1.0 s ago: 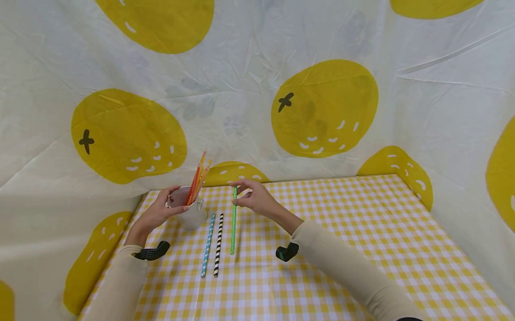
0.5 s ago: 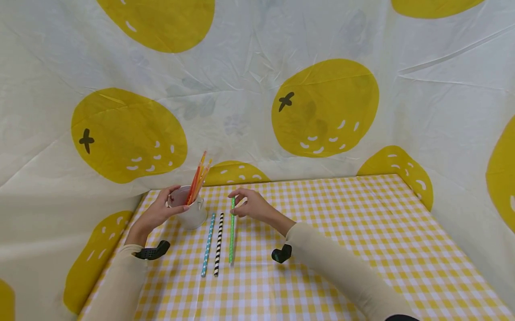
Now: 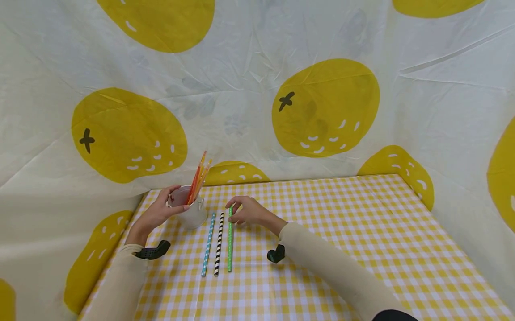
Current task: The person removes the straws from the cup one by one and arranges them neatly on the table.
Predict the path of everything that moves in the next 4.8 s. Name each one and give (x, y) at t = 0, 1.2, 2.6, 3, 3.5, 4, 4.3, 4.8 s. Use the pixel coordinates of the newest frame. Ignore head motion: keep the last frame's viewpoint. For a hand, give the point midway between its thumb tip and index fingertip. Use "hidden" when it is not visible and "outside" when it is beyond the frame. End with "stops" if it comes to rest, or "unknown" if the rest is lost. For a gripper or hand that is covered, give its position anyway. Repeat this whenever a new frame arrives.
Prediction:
right hand: (231, 215) (230, 225) (232, 222) (228, 211) (219, 193) (210, 185) (206, 185) (204, 186)

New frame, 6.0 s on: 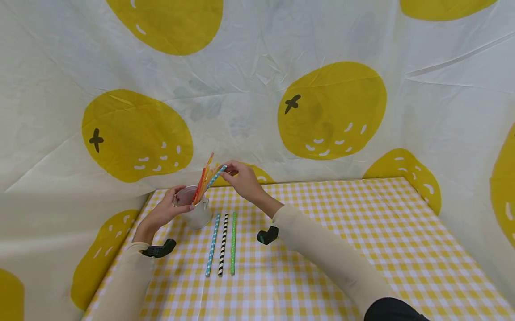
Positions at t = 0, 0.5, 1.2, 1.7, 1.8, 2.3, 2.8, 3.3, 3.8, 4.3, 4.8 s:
blue polka-dot paper straw: (210, 183) (217, 177) (226, 176) (240, 185) (242, 187) (253, 201) (252, 214) (253, 225) (249, 235) (245, 240) (245, 242)
right hand: (223, 172) (231, 165) (244, 160) (249, 158) (250, 160) (254, 168) (255, 184) (253, 199) (248, 209) (246, 215) (245, 220)

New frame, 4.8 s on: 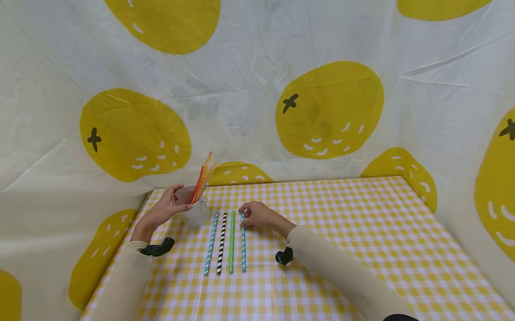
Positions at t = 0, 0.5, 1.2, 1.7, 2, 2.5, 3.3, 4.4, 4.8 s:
right hand: (244, 219) (243, 221) (243, 218) (238, 211) (237, 211) (240, 225) (244, 224) (232, 225) (231, 226)

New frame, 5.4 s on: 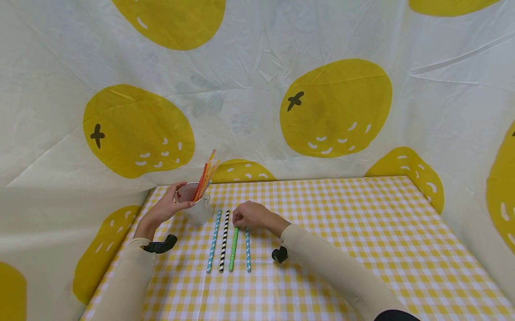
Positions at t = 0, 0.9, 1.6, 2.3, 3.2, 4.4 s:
right hand: (239, 227) (239, 226) (238, 227) (235, 221) (214, 188) (217, 181)

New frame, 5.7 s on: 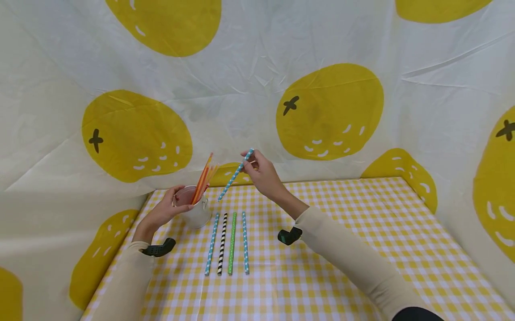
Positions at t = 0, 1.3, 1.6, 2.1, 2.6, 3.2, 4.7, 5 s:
blue polka-dot paper straw: (236, 174) (259, 217) (259, 227) (258, 237) (258, 241) stops
right hand: (246, 159) (259, 197) (258, 209) (256, 219) (255, 224) (255, 223) (255, 223) (253, 213)

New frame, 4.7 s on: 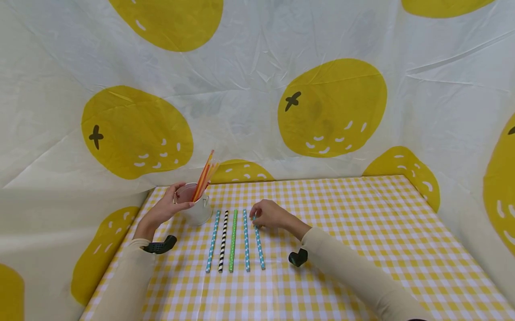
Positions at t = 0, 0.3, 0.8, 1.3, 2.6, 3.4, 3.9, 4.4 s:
red polka-dot paper straw: hidden hidden hidden hidden hidden (203, 185) (210, 180) (220, 170)
right hand: (256, 221) (254, 211) (237, 196) (225, 189) (211, 186) (211, 178) (220, 170) (232, 156)

